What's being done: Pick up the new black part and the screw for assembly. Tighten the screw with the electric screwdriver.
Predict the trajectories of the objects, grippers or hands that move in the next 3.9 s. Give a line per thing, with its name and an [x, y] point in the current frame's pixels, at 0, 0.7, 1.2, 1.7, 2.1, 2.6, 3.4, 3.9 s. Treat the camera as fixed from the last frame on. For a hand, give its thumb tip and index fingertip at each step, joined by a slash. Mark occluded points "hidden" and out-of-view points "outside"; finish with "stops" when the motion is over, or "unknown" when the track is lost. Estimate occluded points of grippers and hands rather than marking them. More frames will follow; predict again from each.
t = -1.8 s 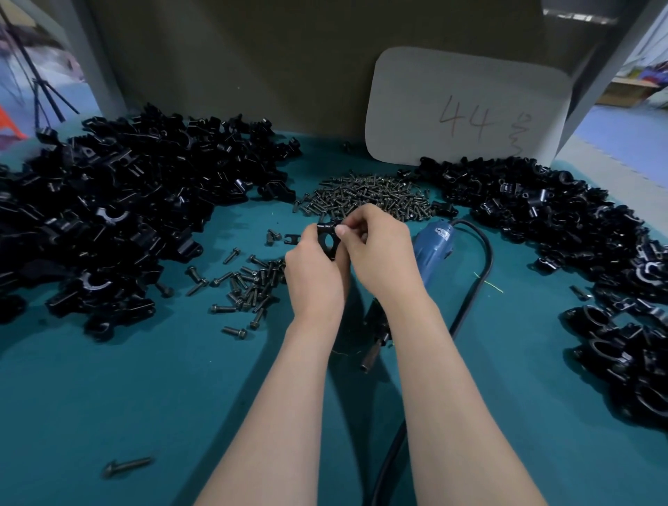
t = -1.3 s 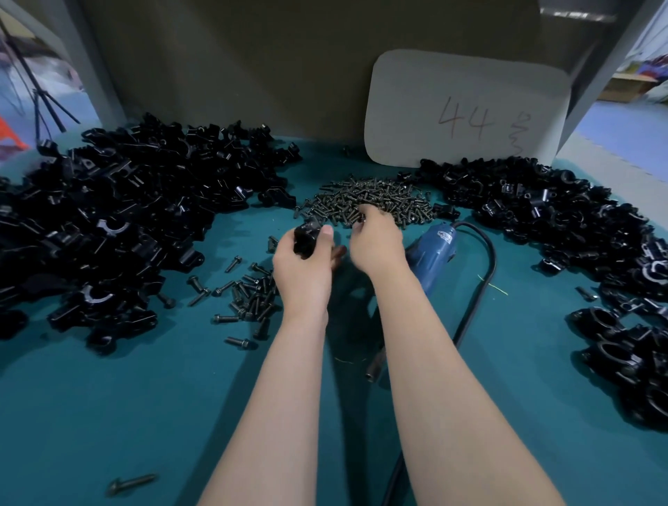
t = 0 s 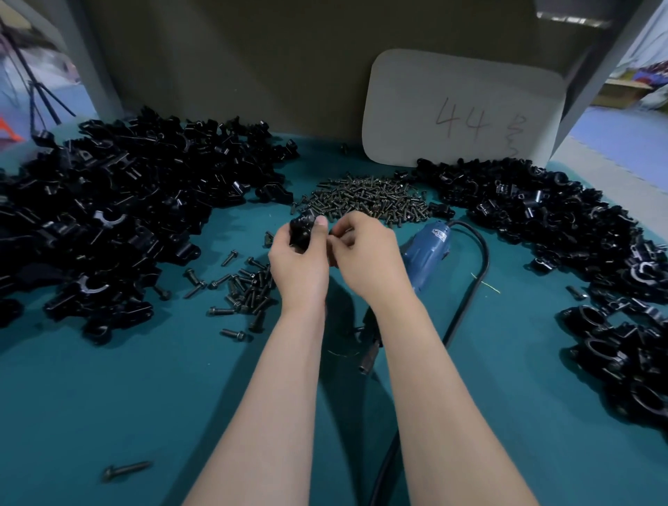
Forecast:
blue electric screwdriver: [419, 266] [419, 266] [419, 266] [419, 266] [406, 293] [433, 245] [443, 246] [439, 238]
left hand: [320, 217]/[320, 226] [322, 214]/[324, 225] [329, 218]/[323, 215] [331, 223]/[330, 224] [330, 218]/[330, 222] [329, 231]/[324, 230] [320, 241]/[303, 231] [313, 239]/[303, 244]
right hand: [329, 232]/[330, 234] [340, 235]/[331, 231] [339, 229]/[345, 249] [346, 242]/[342, 246] [394, 214]/[412, 216] [434, 232]/[441, 235] [493, 220]/[474, 223] [496, 215]/[468, 215]

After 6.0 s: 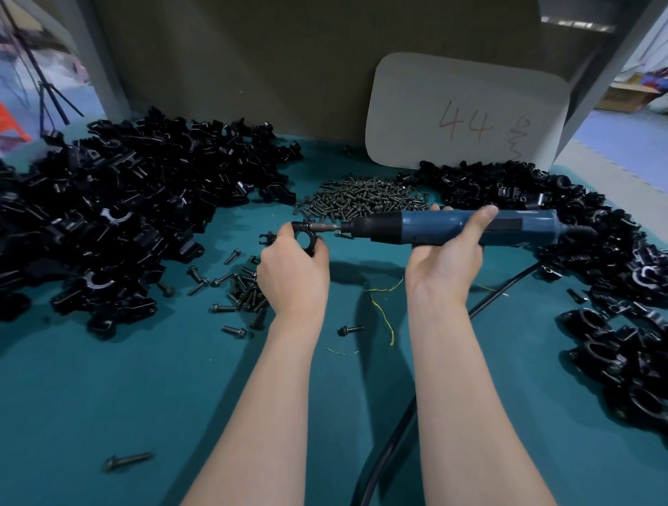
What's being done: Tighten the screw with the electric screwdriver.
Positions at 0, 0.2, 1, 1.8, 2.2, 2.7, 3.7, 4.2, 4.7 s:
blue electric screwdriver: hidden [438, 227] [476, 208] [467, 215] [458, 211] [460, 208] [465, 202] [462, 192] [454, 184]
black ring clamp: [304, 236] [303, 236] [320, 256] [295, 219] [297, 223] [297, 220] [300, 228] [296, 231] [291, 232]
left hand: [313, 233]/[298, 239] [313, 233]/[299, 239] [337, 257]/[318, 268] [308, 212]/[299, 221] [294, 206]/[296, 213] [309, 211]/[307, 213] [314, 224]/[313, 225] [313, 220]/[313, 225] [306, 224]/[306, 229]

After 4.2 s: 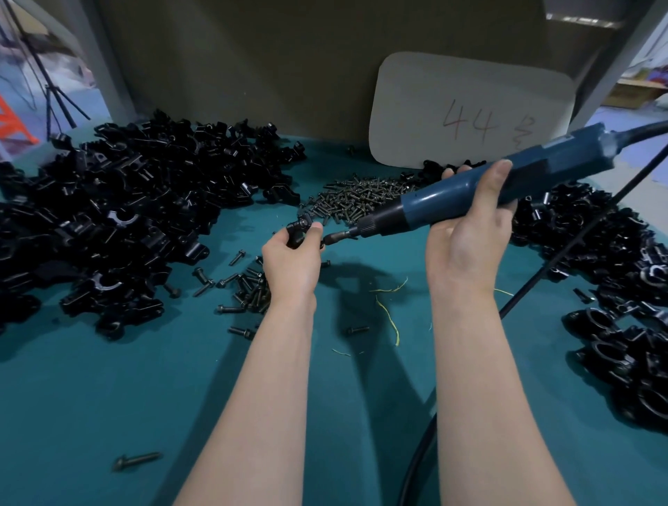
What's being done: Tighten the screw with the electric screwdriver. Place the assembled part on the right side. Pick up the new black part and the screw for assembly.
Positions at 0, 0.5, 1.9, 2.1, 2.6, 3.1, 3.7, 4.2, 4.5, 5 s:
blue electric screwdriver: [468, 192] [458, 184] [436, 255] [432, 265] [405, 259] [429, 262] stops
black ring clamp: [301, 232] [296, 233] [314, 226] [325, 222] [334, 226] [382, 232] [572, 326] hidden hidden hidden
left hand: [318, 221]/[318, 226] [311, 225]/[311, 230] [330, 227]/[313, 214] [342, 231]/[340, 209] [348, 233]/[319, 185] [394, 240]/[384, 212] [552, 337]/[564, 316] [357, 215]/[365, 205] [345, 199]/[349, 194] [441, 194]/[444, 187]
right hand: [495, 170]/[490, 163] [475, 162]/[477, 153] [446, 188]/[468, 203] [423, 239]/[487, 218] [397, 245]/[423, 222] [401, 211]/[392, 228] [598, 323]/[593, 305] [405, 225]/[398, 220] [427, 200]/[426, 190] [481, 209]/[503, 202]

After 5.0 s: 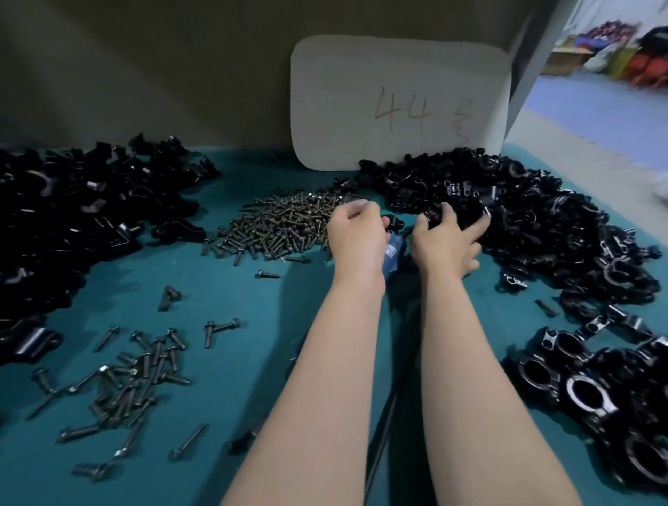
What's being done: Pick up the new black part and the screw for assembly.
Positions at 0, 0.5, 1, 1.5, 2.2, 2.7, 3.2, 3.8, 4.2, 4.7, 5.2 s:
black clamp half: hidden [425, 206] [41, 284] outside [228, 250] [244, 281] [227, 267] [261, 272] [272, 265] [280, 281] [285, 274]
black clamp half with hole: hidden hidden hidden hidden [273, 258] [252, 272] [304, 256] [306, 267] [291, 283] [293, 270] [296, 265]
left hand: [369, 211]/[372, 202] [356, 208]/[357, 201] [57, 286]/[54, 275] outside [243, 250]/[241, 244] [257, 275]/[260, 258] [213, 263]/[216, 256] [260, 271]/[264, 261] [274, 275]/[294, 252] [317, 277]/[308, 272] [311, 268]/[298, 248]
right hand: [424, 216]/[447, 203] [417, 206]/[418, 201] [136, 290]/[127, 275] [29, 320]/[39, 311] [282, 261]/[280, 250] [252, 267]/[262, 258] [310, 255]/[307, 239] [301, 252]/[309, 249] [286, 268]/[286, 247] [294, 255]/[286, 234] [302, 257]/[295, 242]

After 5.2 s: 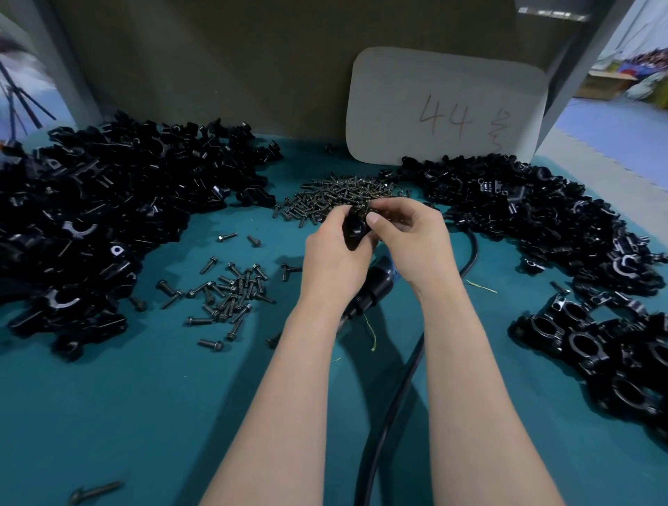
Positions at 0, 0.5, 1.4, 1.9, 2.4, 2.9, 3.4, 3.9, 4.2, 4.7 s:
black clamp half: [352, 228] [350, 230] [278, 217] [327, 234] [329, 237] [320, 230] [318, 230] [266, 202] [266, 209] [278, 206]
black clamp half with hole: [362, 221] [359, 223] [289, 207] [340, 232] [340, 236] [332, 233] [330, 234] [289, 210] [279, 206] [299, 213]
metal screw: hidden hidden [335, 217] [349, 225] [345, 226] [338, 222] [336, 227] hidden hidden hidden
left hand: [373, 225]/[363, 210] [373, 226]/[369, 220] [298, 206]/[292, 205] [349, 227]/[334, 226] [348, 231]/[338, 243] [335, 223]/[323, 224] [330, 227]/[316, 231] [283, 195]/[286, 197] [268, 193]/[269, 196] [294, 199]/[297, 202]
right hand: [368, 215]/[365, 202] [367, 216]/[363, 203] [332, 216]/[329, 217] [356, 220]/[350, 220] [348, 219]/[341, 217] [341, 216]/[339, 215] [337, 221]/[339, 229] [311, 260]/[302, 246] [294, 271]/[288, 254] [336, 214]/[339, 214]

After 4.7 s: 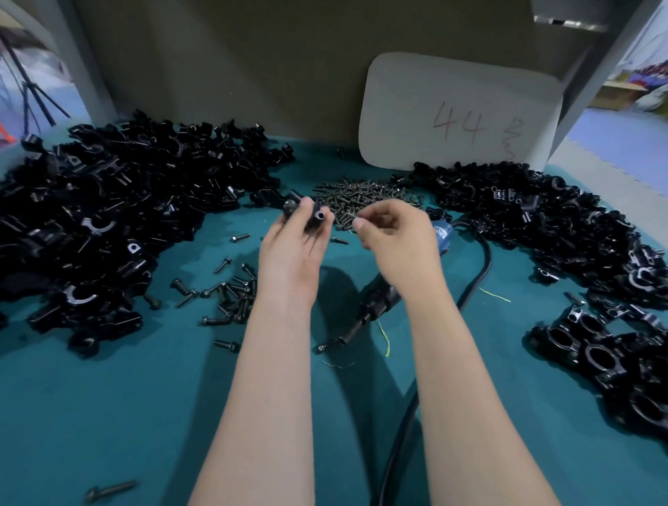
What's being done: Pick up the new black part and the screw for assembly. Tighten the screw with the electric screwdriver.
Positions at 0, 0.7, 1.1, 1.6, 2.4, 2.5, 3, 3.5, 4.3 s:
blue electric screwdriver: [388, 288] [388, 288] [388, 288] [388, 288] [425, 264] [441, 263] [454, 269] [459, 271] [449, 259]
black clamp half: [295, 209] [320, 218] [321, 218] [320, 230] [313, 255] [307, 258] [309, 252] [324, 249] [318, 248]
black clamp half with hole: [316, 216] [332, 215] [334, 213] [332, 221] [324, 249] [318, 251] [321, 250] [338, 253] [330, 252]
left hand: [311, 202]/[314, 206] [344, 211]/[344, 211] [344, 210]/[342, 209] [343, 213]/[344, 218] [333, 244]/[331, 249] [327, 245]/[323, 253] [331, 242]/[319, 252] [338, 251]/[322, 245] [331, 253]/[314, 256]
right hand: [353, 218]/[357, 218] [354, 224]/[341, 226] [358, 209]/[355, 248] [353, 221]/[354, 238] [420, 258]/[429, 265] [431, 259]/[442, 262] [506, 252]/[466, 243] [522, 259]/[479, 247] [494, 242]/[459, 237]

